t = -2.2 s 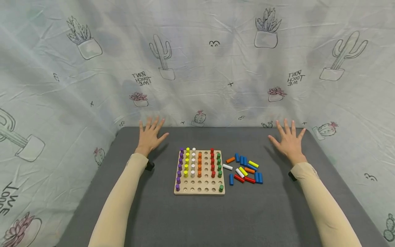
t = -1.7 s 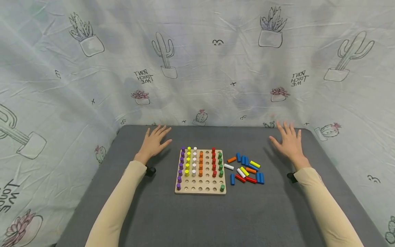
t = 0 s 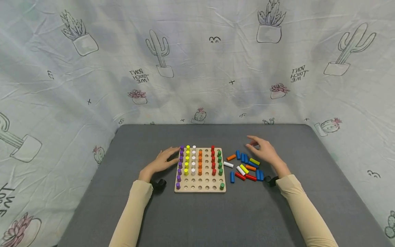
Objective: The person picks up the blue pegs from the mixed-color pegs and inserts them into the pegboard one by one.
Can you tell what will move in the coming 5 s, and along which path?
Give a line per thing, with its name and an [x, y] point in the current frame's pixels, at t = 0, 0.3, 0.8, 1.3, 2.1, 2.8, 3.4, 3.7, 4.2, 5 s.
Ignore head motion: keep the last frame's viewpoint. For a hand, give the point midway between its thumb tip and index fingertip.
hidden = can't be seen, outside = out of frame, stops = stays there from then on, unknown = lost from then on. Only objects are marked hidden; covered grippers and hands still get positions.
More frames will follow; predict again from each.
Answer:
blue wooden peg: [238, 155] [238, 155] [238, 155] [238, 153] [238, 154] [238, 152] [238, 149] [237, 147] [232, 144] [227, 141]
right hand: [246, 142] [241, 144] [235, 150] [234, 154] [235, 155] [236, 152] [236, 148] [234, 146] [230, 142] [225, 139]

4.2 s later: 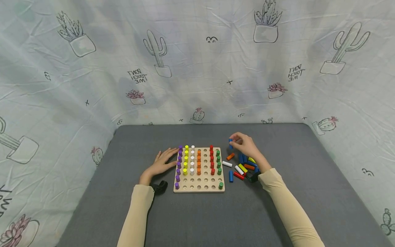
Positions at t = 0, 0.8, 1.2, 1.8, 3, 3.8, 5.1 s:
blue wooden peg: [230, 143] [225, 140] [222, 140] [216, 142] [206, 145] stops
right hand: [228, 142] [223, 139] [220, 138] [215, 140] [205, 143] [204, 146] [204, 147]

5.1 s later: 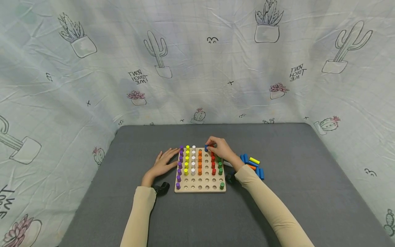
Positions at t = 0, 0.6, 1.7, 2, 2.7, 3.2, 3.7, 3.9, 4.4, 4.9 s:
right hand: [205, 147] [205, 148] [213, 145] [217, 145] [225, 146] [231, 148] [235, 150] [236, 152] [238, 156] [239, 159]

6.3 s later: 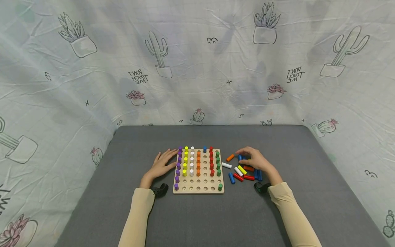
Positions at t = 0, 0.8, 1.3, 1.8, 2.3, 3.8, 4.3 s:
blue wooden peg: [240, 158] [240, 156] [239, 156] [237, 151] [231, 149] [217, 149] [213, 150]
right hand: [237, 159] [237, 155] [236, 155] [234, 151] [229, 147] [213, 148] [209, 148]

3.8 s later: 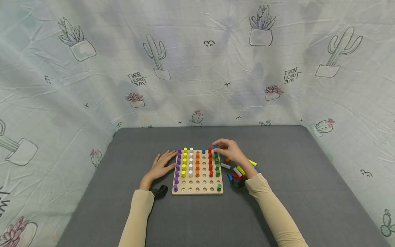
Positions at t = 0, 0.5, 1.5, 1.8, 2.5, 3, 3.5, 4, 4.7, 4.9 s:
blue wooden peg: [215, 150] [211, 150] [204, 153] stops
right hand: [212, 148] [207, 149] [200, 152] [200, 153] [199, 155] [200, 155] [204, 153] [210, 152] [221, 153] [223, 154]

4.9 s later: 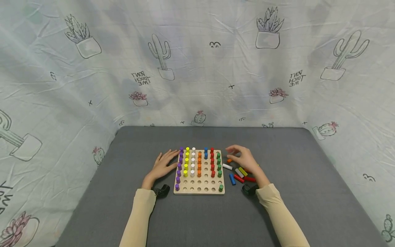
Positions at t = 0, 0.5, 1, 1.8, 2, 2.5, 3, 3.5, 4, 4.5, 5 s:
blue wooden peg: [233, 179] [233, 179] [233, 179] [233, 179] [233, 179] [232, 179] [231, 179] [231, 177] [231, 173] [231, 169] [231, 167]
right hand: [225, 154] [229, 160] [228, 165] [229, 174] [229, 176] [228, 179] [228, 180] [229, 177] [229, 174] [229, 170] [228, 168]

